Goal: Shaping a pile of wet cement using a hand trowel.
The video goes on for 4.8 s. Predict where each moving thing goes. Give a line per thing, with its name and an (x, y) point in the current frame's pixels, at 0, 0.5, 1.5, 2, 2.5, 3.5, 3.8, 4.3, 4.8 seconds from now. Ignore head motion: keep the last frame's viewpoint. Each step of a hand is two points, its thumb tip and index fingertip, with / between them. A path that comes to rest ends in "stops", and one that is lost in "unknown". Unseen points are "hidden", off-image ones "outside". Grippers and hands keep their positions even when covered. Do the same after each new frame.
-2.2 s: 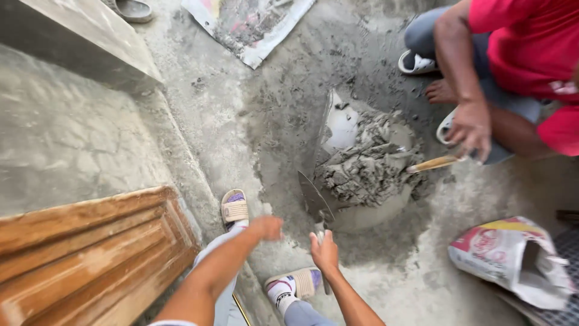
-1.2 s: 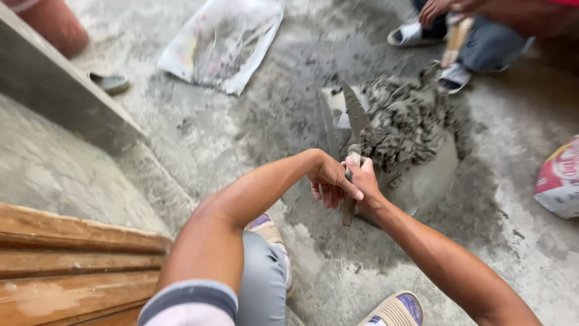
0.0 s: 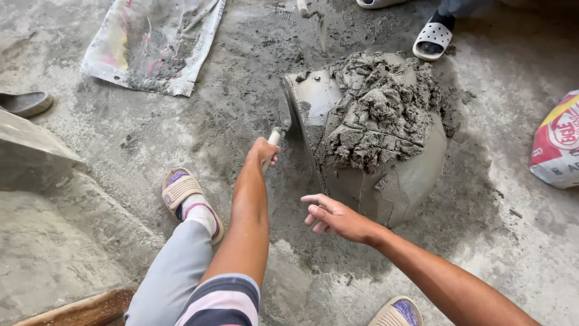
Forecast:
pointed hand trowel with pale handle: (279, 131) (279, 125) (287, 129) (283, 150) (280, 127) (285, 126) (285, 129) (286, 133) (278, 122)
left hand: (277, 148)/(275, 150) (279, 136)/(277, 144) (289, 143)/(285, 149) (287, 166)/(282, 167) (280, 146)/(274, 140) (286, 148)/(282, 143) (287, 153)/(283, 150) (287, 158)/(283, 151) (279, 141)/(275, 137)
right hand: (313, 207)/(305, 201) (313, 206)/(307, 202) (315, 203)/(309, 200) (334, 206)/(323, 200) (338, 195)/(330, 193) (337, 192)/(327, 191) (336, 193)/(327, 192) (337, 198)/(326, 195) (341, 192)/(330, 190)

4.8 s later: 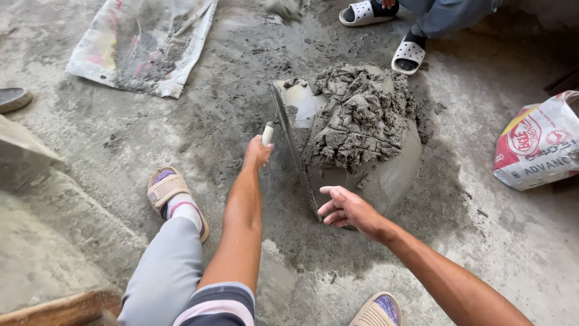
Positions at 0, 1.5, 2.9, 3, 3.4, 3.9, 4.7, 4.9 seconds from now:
pointed hand trowel with pale handle: (270, 127) (270, 119) (271, 120) (272, 120) (271, 120) (257, 117) (271, 118) (270, 114)
left hand: (270, 145)/(266, 141) (270, 140)/(264, 134) (272, 142)/(265, 135) (272, 142)/(265, 134) (272, 143)/(265, 134) (262, 141)/(255, 131) (270, 141)/(264, 133) (270, 138)/(264, 130)
right hand: (334, 189)/(322, 189) (322, 183)/(311, 186) (324, 180)/(313, 183) (324, 180)/(314, 183) (324, 178)/(313, 181) (327, 175)/(315, 177) stops

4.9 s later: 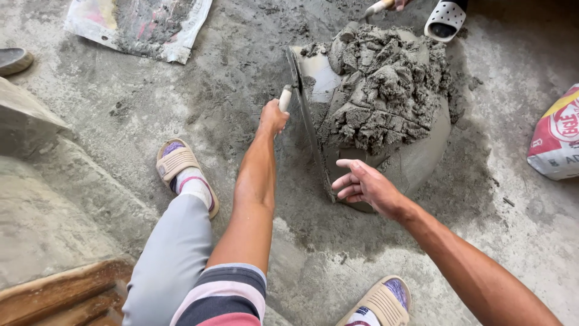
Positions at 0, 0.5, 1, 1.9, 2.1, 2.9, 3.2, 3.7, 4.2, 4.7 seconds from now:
pointed hand trowel with pale handle: (288, 89) (321, 77) (523, 121) (276, 151) (283, 149) (296, 144) (293, 142) (283, 138) (290, 134) (292, 131)
left hand: (287, 116)/(280, 107) (326, 122)/(310, 94) (441, 186)/(439, 152) (233, 144)/(225, 142) (233, 144)/(226, 143) (235, 144)/(228, 139) (240, 143)/(234, 138) (243, 142)/(238, 139) (240, 142)/(236, 140) (240, 141)/(234, 134)
right hand: (355, 164)/(339, 163) (394, 189)/(370, 174) (468, 169)/(443, 155) (270, 167)/(271, 170) (277, 163)/(275, 167) (292, 163)/(286, 165) (287, 163)/(284, 163) (280, 160)/(275, 166) (285, 154)/(284, 159) (286, 152)/(286, 157)

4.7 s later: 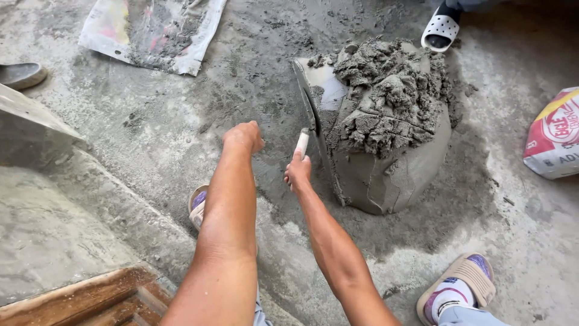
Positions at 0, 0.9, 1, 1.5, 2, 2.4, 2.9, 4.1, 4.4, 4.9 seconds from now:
pointed hand trowel with pale handle: (305, 132) (287, 128) (292, 127) (303, 116) (302, 113) (293, 118) (290, 108) (295, 99) (293, 101) (286, 99)
left hand: (257, 143)/(249, 136) (264, 142)/(252, 137) (259, 143)/(250, 136) (261, 138)/(249, 131) (283, 65)/(287, 74) (269, 51)/(260, 66) (238, 151)/(233, 150) (233, 151)/(229, 152) stops
right hand: (300, 153)/(298, 158) (284, 151)/(282, 156) (286, 150)/(286, 155) (298, 136)/(298, 142) (295, 136)/(293, 140) (283, 142)/(287, 148) (285, 132)/(287, 139) (284, 120)/(286, 128) (284, 124)/(284, 132) (281, 123)/(278, 129)

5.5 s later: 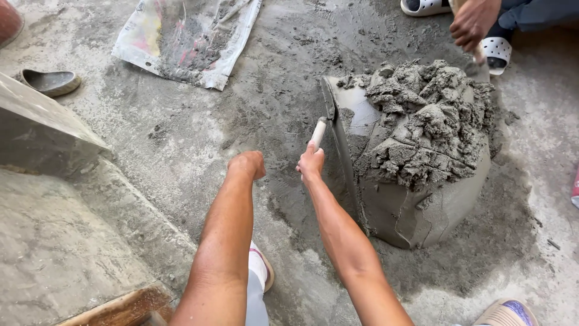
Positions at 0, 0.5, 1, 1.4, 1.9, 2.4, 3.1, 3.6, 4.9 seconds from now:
pointed hand trowel with pale handle: (322, 121) (327, 119) (317, 120) (329, 135) (333, 174) (339, 203) (303, 140) (311, 125) (320, 127)
left hand: (258, 172)/(253, 170) (260, 168)/(255, 166) (260, 168)/(257, 166) (255, 172)/(252, 168) (267, 172)/(267, 160) (338, 206)/(317, 206) (300, 160)/(292, 153) (307, 148)/(301, 140) (314, 150)/(310, 142)
right hand: (314, 143)/(309, 150) (315, 146)/(311, 149) (310, 144)/(307, 150) (322, 161)/(317, 166) (325, 205)/(318, 209) (329, 241)/(318, 242) outside/(392, 311) outside/(409, 305) outside/(407, 319)

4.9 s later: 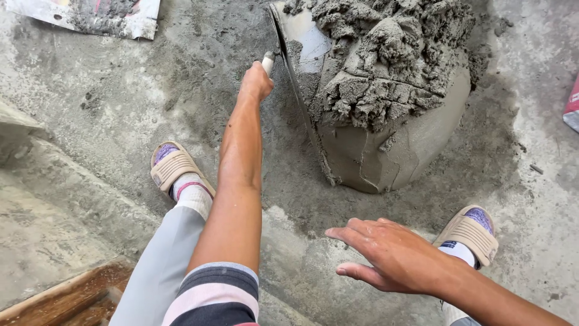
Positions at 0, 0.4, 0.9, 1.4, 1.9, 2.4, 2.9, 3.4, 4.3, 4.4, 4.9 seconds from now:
pointed hand trowel with pale handle: (269, 56) (271, 59) (274, 66) (277, 77) (280, 87) (284, 98) (286, 120) (291, 131) (308, 188) (312, 198) (321, 240)
left hand: (266, 84)/(261, 75) (271, 90)/(264, 78) (274, 94)/(267, 84) (275, 105)/(270, 95) (278, 112)/(273, 104) (281, 125)/(277, 116) (285, 145)/(279, 137) (288, 157)/(284, 149) (309, 216)/(298, 199) (312, 226)/(302, 210) (320, 267)/(315, 254)
right hand: (342, 271)/(332, 231) (340, 271)/(331, 232) (342, 274)/(331, 235) (341, 278)/(331, 238) (341, 286)/(329, 244) (338, 298)/(326, 252) (338, 317)/(324, 268) outside/(324, 276) outside/(326, 306) outside/(326, 307) outside/(323, 314)

